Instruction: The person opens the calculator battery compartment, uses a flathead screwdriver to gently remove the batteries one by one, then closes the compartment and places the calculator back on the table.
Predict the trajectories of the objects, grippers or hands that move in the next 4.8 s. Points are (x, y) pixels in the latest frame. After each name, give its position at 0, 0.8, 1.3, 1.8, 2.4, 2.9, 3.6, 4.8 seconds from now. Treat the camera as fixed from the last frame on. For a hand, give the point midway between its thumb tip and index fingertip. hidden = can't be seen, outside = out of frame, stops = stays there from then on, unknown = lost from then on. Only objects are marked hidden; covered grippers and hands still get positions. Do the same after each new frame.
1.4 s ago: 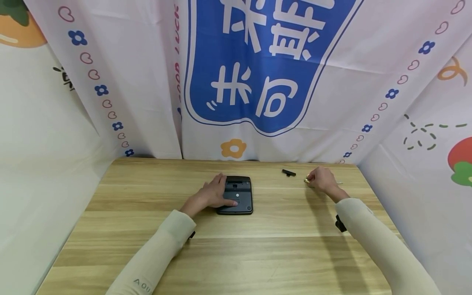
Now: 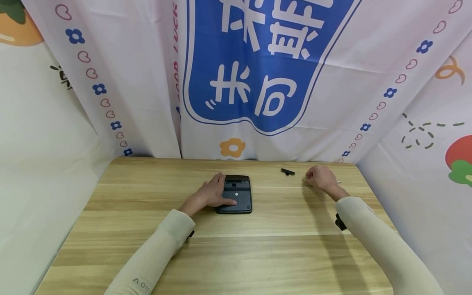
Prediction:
right hand: (298, 178) (287, 171) (282, 175) (278, 173) (278, 172) (278, 172) (278, 170) (275, 169)

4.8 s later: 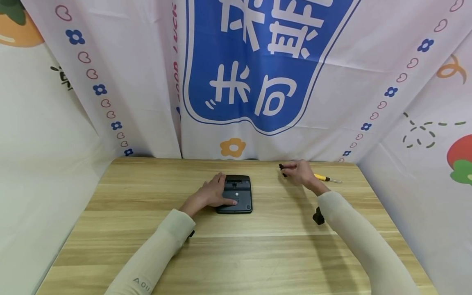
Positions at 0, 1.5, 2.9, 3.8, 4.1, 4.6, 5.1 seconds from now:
black battery cover: (282, 170) (264, 173) (252, 174) (243, 174) (241, 174) (235, 177) (236, 180)
right hand: (275, 169) (259, 171) (246, 173) (238, 174) (235, 176) (231, 177) (228, 180)

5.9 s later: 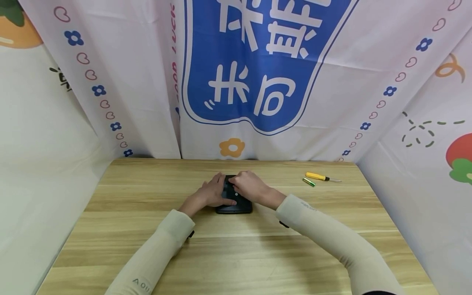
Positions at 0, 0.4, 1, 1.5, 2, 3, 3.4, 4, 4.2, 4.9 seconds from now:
right hand: (225, 184) (224, 183) (225, 183) (227, 188) (226, 182) (225, 181) (226, 181) (233, 173) stops

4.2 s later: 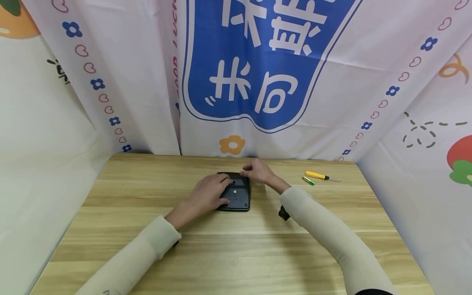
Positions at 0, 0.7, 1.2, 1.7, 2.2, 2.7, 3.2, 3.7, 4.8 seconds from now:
black calculator: (234, 193) (233, 192) (233, 192) (233, 192) (234, 187) (234, 178) (234, 171) (234, 164) (234, 168)
left hand: (225, 192) (223, 205) (222, 204) (222, 203) (223, 197) (227, 186) (221, 178) (219, 175) (216, 173)
right hand: (235, 171) (234, 173) (233, 175) (235, 174) (239, 170) (241, 163) (242, 158) (239, 153) (239, 154)

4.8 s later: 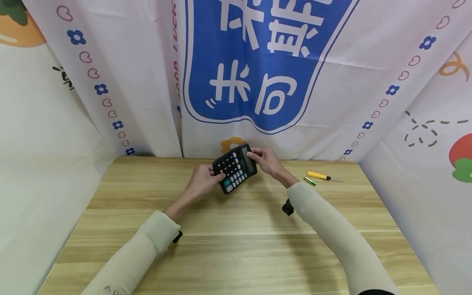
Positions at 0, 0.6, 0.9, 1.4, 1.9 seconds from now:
black calculator: (235, 169) (239, 172) (241, 176) (240, 180) (238, 183)
left hand: (217, 174) (220, 175) (223, 184) (221, 196) (219, 197)
right hand: (240, 155) (238, 154) (236, 157) (230, 160) (225, 163)

